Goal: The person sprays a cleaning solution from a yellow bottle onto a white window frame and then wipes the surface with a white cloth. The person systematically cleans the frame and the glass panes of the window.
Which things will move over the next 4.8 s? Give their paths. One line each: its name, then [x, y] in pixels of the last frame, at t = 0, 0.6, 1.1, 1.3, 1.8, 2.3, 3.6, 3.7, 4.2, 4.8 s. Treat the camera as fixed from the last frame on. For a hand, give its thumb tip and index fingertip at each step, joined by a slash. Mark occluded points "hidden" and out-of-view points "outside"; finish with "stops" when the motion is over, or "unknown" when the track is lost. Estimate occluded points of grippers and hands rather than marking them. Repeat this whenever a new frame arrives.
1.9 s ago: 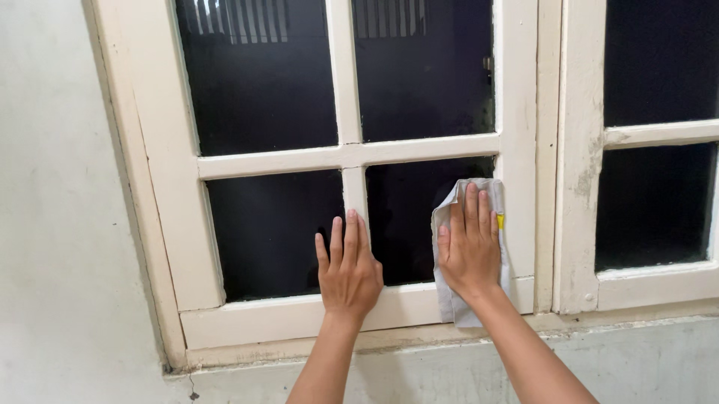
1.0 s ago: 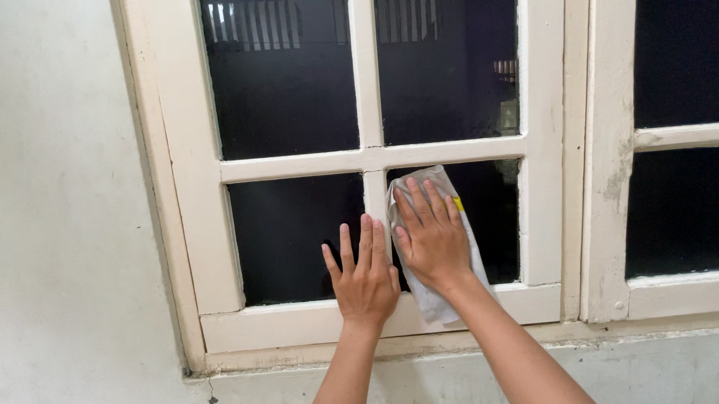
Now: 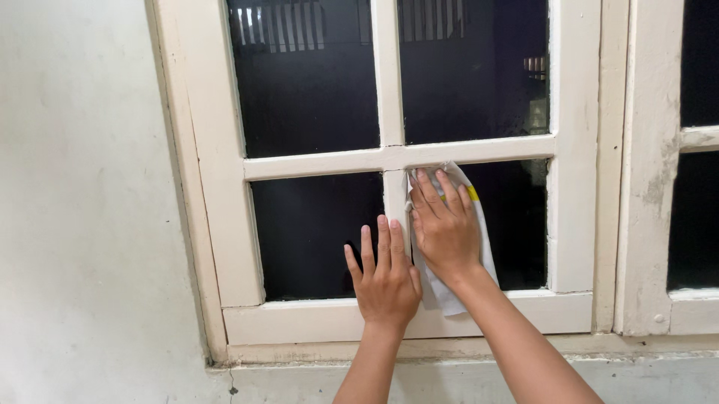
white cloth with yellow tag: [449, 236] [517, 231] [449, 239] [449, 250] [461, 281] [511, 236] [443, 248] [450, 249] [514, 240] [443, 237]
right hand: [414, 212]/[411, 184] [499, 207]/[497, 177] [418, 219]/[416, 192] [416, 231]/[410, 205] [427, 276]/[415, 241] [492, 210]/[500, 175] [414, 228]/[411, 197] [424, 226]/[417, 193] [488, 214]/[497, 179] [411, 215]/[409, 183]

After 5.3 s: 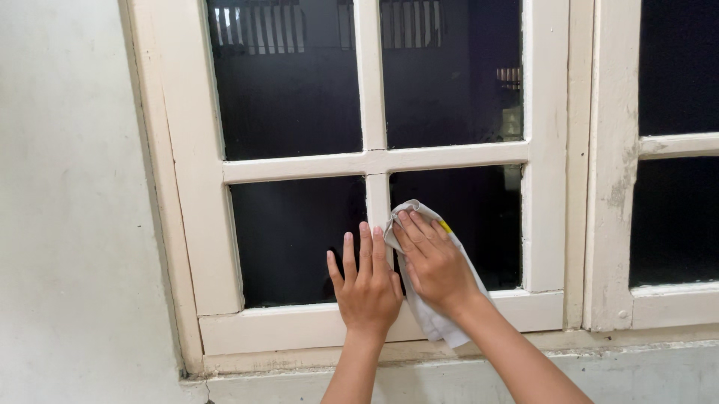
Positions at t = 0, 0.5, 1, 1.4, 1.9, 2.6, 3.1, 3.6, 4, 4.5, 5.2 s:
white cloth with yellow tag: [436, 270] [431, 243] [504, 235] [504, 234] [425, 248] [431, 284] [436, 240] [479, 267] [437, 326] [463, 332] [506, 342]
left hand: [387, 267]/[376, 229] [386, 269]/[376, 230] [384, 269]/[376, 229] [384, 269]/[377, 229] [387, 266]/[375, 229] [382, 263]/[375, 227] [380, 265]/[374, 229] [375, 265]/[371, 229] [382, 266]/[374, 229] [385, 270]/[377, 229] [402, 275]/[397, 243]
right hand: [410, 259]/[397, 223] [405, 221]/[397, 186] [488, 211]/[489, 176] [490, 209]/[497, 174] [398, 235]/[393, 204] [414, 267]/[400, 239] [428, 218]/[418, 186] [464, 244]/[459, 214] [416, 311]/[405, 283] [454, 315]/[439, 291] [505, 314]/[500, 286]

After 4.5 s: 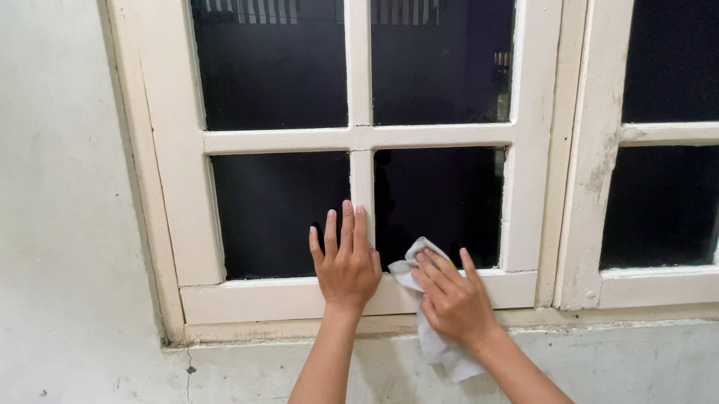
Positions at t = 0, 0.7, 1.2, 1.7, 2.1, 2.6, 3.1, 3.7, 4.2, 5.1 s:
white cloth with yellow tag: [436, 307] [476, 317] [421, 314] [486, 312] [479, 248] [478, 294] [474, 230] [481, 262] [470, 220] [425, 222]
left hand: [364, 247]/[358, 207] [381, 253]/[378, 222] [379, 257]/[379, 223] [380, 256]/[381, 225] [379, 258]/[381, 226] [380, 261]/[381, 229] [379, 262]/[380, 227] [374, 253]/[379, 221] [365, 230]/[355, 191] [365, 229]/[353, 191]
right hand: [428, 292]/[416, 269] [476, 292]/[474, 266] [414, 295]/[409, 267] [481, 289]/[475, 262] [471, 223]/[476, 191] [469, 272]/[471, 240] [470, 203]/[476, 172] [472, 238]/[476, 204] [467, 187]/[471, 159] [424, 196]/[416, 170]

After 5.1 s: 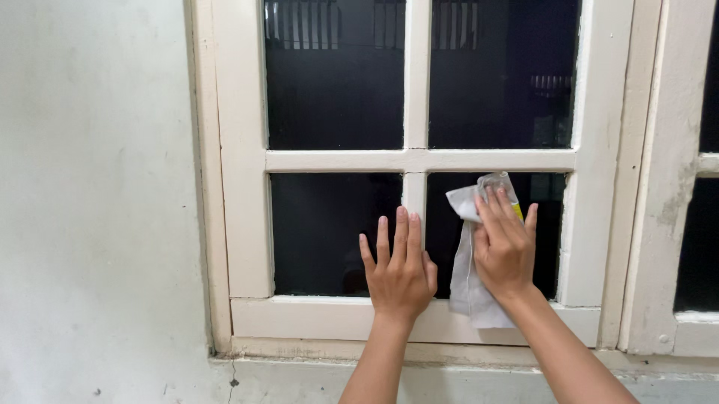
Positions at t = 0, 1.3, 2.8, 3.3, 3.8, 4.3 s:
white cloth with yellow tag: [484, 249] [469, 205] [535, 295] [546, 335] [593, 240] [588, 304]
left hand: [421, 254]/[411, 214] [419, 255]/[408, 216] [501, 268]/[491, 231] [496, 266]/[490, 232] [495, 269]/[499, 242] [494, 272]/[499, 246]
right hand: [483, 222]/[476, 196] [455, 172]/[451, 148] [516, 287]/[527, 247] [532, 334]/[545, 298] [568, 221]/[601, 180] [561, 288]/[577, 250]

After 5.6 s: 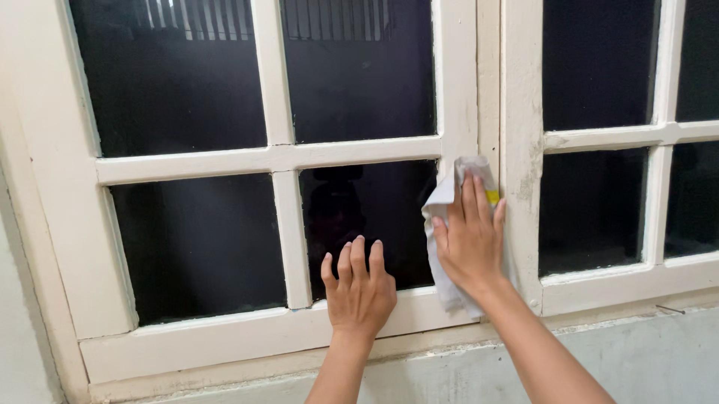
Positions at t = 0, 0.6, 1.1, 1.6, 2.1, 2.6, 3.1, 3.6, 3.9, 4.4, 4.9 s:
white cloth with yellow tag: [465, 236] [464, 257] [461, 197] [457, 243] [460, 307] [451, 316] [449, 305] [383, 333] [355, 342] [408, 338] [336, 352]
left hand: [376, 269]/[375, 242] [375, 270]/[373, 245] [377, 272]/[376, 246] [374, 272]/[373, 245] [378, 268]/[378, 248] [460, 339]/[460, 304] [473, 303]/[464, 263] [406, 322]/[389, 284] [368, 327]/[356, 292] [423, 312]/[421, 287] [351, 316]/[352, 297]
right hand: [436, 219]/[453, 182] [441, 234]/[451, 211] [443, 174]/[449, 148] [432, 227]/[445, 193] [441, 294]/[450, 267] [472, 315]/[451, 273] [500, 303]/[486, 266] [489, 313]/[475, 275] [452, 314]/[434, 286] [444, 300]/[433, 295] [443, 298]/[434, 295]

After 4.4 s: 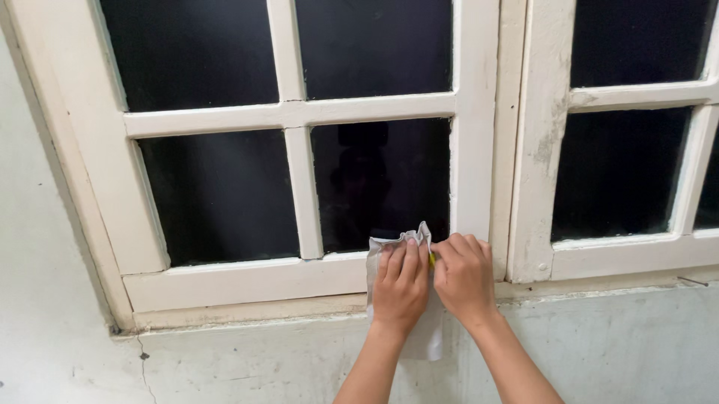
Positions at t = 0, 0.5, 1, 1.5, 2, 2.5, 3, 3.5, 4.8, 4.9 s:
white cloth with yellow tag: [406, 287] [337, 295] [403, 290] [348, 299] [395, 290] [354, 284] [354, 248] [363, 268] [410, 275] [411, 275]
left hand: [422, 265]/[422, 241] [353, 265]/[355, 247] [421, 265]/[420, 244] [374, 280]/[359, 248] [419, 271]/[417, 238] [379, 268]/[358, 232] [381, 234]/[349, 194] [392, 256]/[359, 219] [439, 280]/[437, 237] [439, 280]/[436, 237]
right hand: [443, 256]/[433, 249] [444, 253]/[436, 250] [436, 252]/[435, 250] [437, 254]/[436, 254] [438, 252]/[437, 250] [438, 254]/[437, 250] [437, 253]/[439, 257] [454, 239]/[455, 221] [468, 208]/[468, 175] [468, 209]/[469, 175]

